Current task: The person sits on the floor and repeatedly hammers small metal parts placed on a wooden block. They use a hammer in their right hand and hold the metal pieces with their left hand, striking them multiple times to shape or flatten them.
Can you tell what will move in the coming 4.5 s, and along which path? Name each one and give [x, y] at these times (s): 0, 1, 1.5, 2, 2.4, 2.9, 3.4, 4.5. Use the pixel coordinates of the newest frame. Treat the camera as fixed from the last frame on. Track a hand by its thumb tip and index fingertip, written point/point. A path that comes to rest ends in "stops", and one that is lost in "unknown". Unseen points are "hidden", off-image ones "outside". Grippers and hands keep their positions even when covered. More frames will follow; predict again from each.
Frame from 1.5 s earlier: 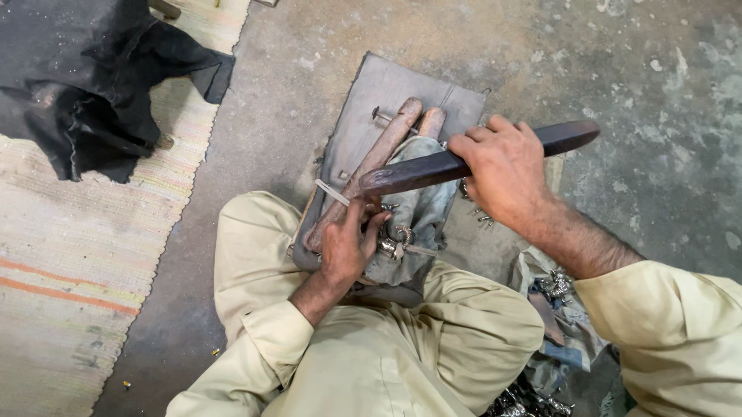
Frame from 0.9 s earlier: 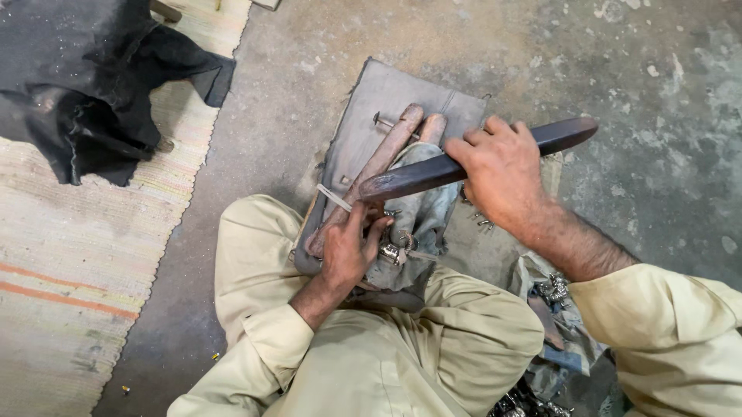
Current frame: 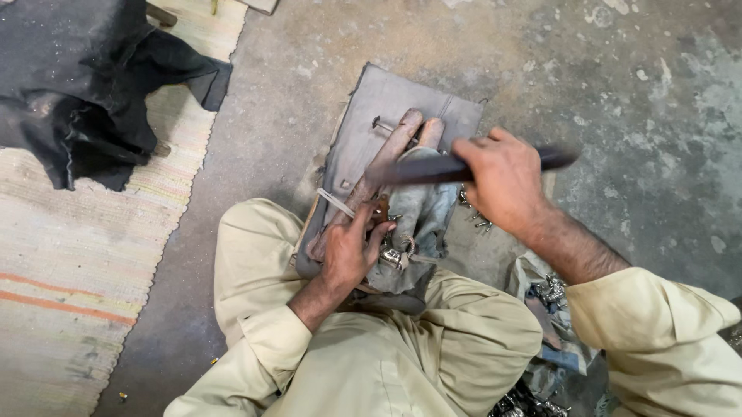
dark wooden mallet stick: [475, 166] [468, 168] [468, 163] [486, 174] [474, 159] [471, 188] [459, 223] [487, 203]
small rusty chisel: [381, 213] [381, 214] [382, 214] [381, 213] [376, 211] [349, 192] [396, 203] [407, 206]
left hand: [389, 224]/[377, 204] [386, 223]/[377, 201] [385, 225]/[382, 200] [383, 226]/[382, 201] [383, 223]/[373, 196] [359, 204]/[350, 189] [397, 219]/[402, 185] [405, 221]/[411, 192]
right hand: [464, 178]/[459, 152] [464, 183]/[463, 161] [468, 182]/[468, 156] [483, 190]/[472, 162] [472, 176]/[473, 153] [461, 203]/[466, 185] [448, 245]/[454, 235] [476, 210]/[484, 193]

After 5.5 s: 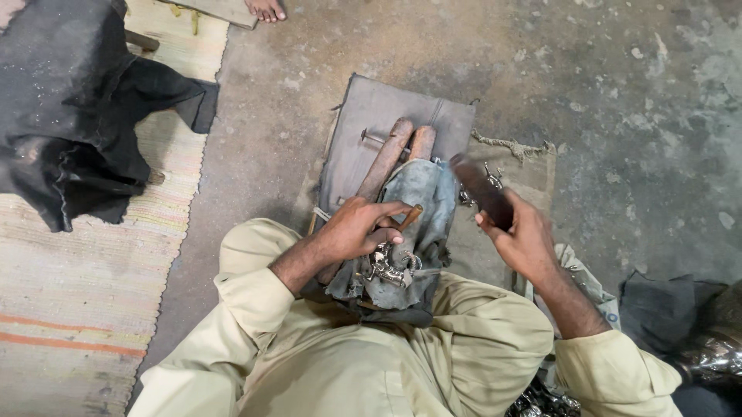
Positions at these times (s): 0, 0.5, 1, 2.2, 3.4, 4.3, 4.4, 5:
dark wooden mallet stick: [495, 205] [499, 188] [482, 207] [488, 191] [463, 301] [491, 207] [485, 204] [478, 198]
small rusty chisel: [405, 225] [395, 223] [392, 224] [390, 222] [338, 201] [388, 229] [389, 234] [383, 229]
left hand: [400, 239]/[410, 209] [398, 240]/[402, 206] [392, 235]/[393, 208] [387, 234]/[396, 208] [345, 218]/[345, 197] [399, 237]/[380, 219] [400, 240]/[383, 221] [392, 241]/[376, 225]
right hand: [484, 226]/[491, 206] [473, 210]/[485, 199] [478, 216]/[479, 197] [478, 213]/[487, 194] [444, 288]/[447, 290] [474, 229]/[488, 217] [480, 224]/[480, 192] [479, 208]/[465, 187]

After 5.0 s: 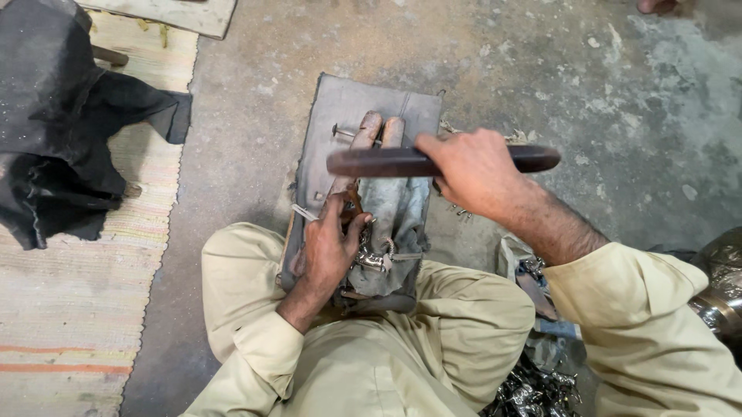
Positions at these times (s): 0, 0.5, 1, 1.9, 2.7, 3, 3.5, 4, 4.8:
dark wooden mallet stick: [443, 161] [443, 159] [437, 153] [438, 149] [431, 143] [430, 138] [437, 148] [447, 156] [443, 199]
small rusty chisel: [356, 204] [356, 210] [351, 205] [345, 202] [346, 200] [348, 198] [352, 204] [349, 206] [371, 191]
left hand: [365, 214]/[348, 200] [364, 217]/[347, 202] [361, 216]/[343, 200] [356, 212]/[338, 195] [357, 213]/[340, 195] [358, 213]/[341, 192] [359, 213]/[344, 195] [358, 213]/[344, 199] [372, 206]/[372, 174]
right hand: [445, 171]/[429, 152] [437, 168]/[420, 147] [433, 167]/[414, 142] [432, 161]/[414, 137] [431, 156]/[411, 135] [434, 152]/[415, 129] [436, 159]/[417, 135] [445, 166]/[420, 146] [435, 222]/[447, 208]

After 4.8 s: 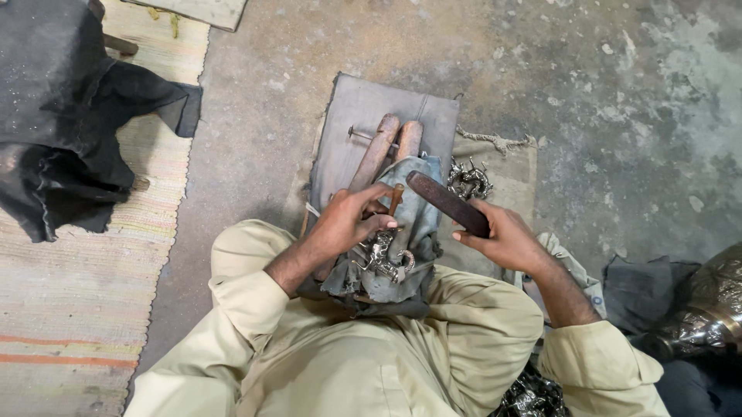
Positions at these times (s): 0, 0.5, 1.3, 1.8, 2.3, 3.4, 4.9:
dark wooden mallet stick: [464, 215] [480, 192] [490, 188] [488, 186] [486, 183] [474, 190] [455, 298]
small rusty chisel: [393, 206] [396, 208] [394, 206] [390, 206] [388, 207] [362, 193] [412, 238]
left hand: [394, 222]/[395, 189] [401, 221]/[392, 193] [396, 221]/[390, 195] [391, 225]/[390, 196] [387, 224]/[387, 195] [371, 207]/[369, 189] [403, 249]/[422, 227]
right hand: [455, 239]/[468, 224] [474, 204]/[470, 175] [483, 198]/[476, 169] [485, 196]/[477, 170] [477, 195]/[481, 171] [461, 204]/[461, 178] [435, 307]/[446, 295]

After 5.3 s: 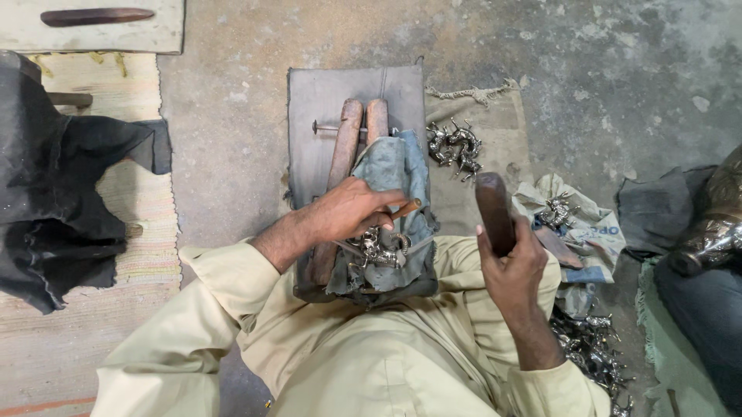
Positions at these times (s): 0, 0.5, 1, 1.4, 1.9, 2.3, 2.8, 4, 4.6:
dark wooden mallet stick: [499, 226] [488, 218] [487, 212] [485, 213] [487, 216] [459, 234] [452, 247] [449, 152] [447, 151]
small rusty chisel: [400, 213] [394, 210] [390, 208] [387, 209] [379, 211] [352, 188] [344, 214] [342, 228] [340, 224]
left hand: [388, 225]/[404, 201] [389, 224]/[396, 201] [383, 220]/[392, 198] [379, 219]/[390, 197] [371, 218]/[385, 196] [353, 201]/[353, 176] [360, 219]/[347, 208] [360, 225]/[343, 221] [357, 227]/[340, 217]
right hand: [479, 232]/[496, 216] [486, 225]/[486, 196] [480, 224]/[480, 197] [477, 228]/[477, 199] [475, 225]/[478, 196] [444, 254]/[448, 235] [431, 260]/[435, 231] [424, 166]/[402, 151] [428, 169]/[405, 148]

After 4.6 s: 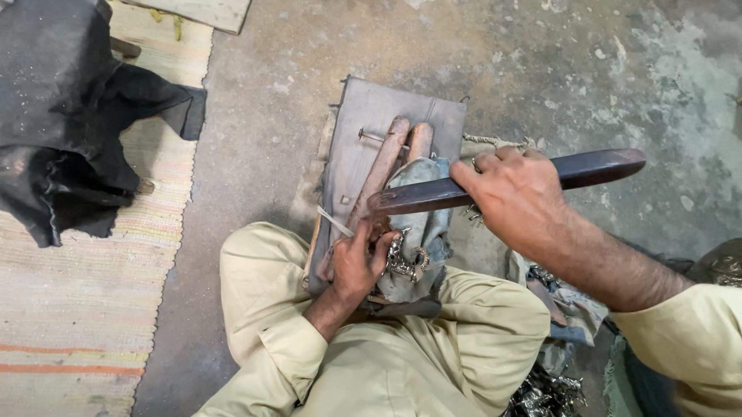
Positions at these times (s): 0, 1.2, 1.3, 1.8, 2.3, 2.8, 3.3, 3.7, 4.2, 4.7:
dark wooden mallet stick: [506, 183] [487, 168] [477, 169] [483, 172] [493, 205] [504, 196] [495, 174] [492, 172] [500, 179] [496, 173]
small rusty chisel: [378, 227] [374, 223] [373, 225] [358, 215] [398, 229] [400, 225] [397, 222] [397, 218] [396, 217] [389, 224]
left hand: [393, 233]/[380, 221] [389, 230]/[374, 210] [389, 228]/[374, 209] [378, 222]/[367, 210] [404, 238]/[399, 217] [404, 237]/[399, 213] [403, 235]/[396, 208] [400, 232]/[396, 205] [400, 231]/[393, 205] [397, 234]/[391, 212]
right hand: [483, 195]/[468, 171] [467, 179]/[449, 161] [465, 179]/[450, 165] [475, 188]/[463, 163] [484, 218]/[480, 191] [494, 206]/[485, 180] [494, 196]/[484, 171] [484, 187]/[483, 163] [494, 186]/[485, 167] [494, 188]/[489, 164]

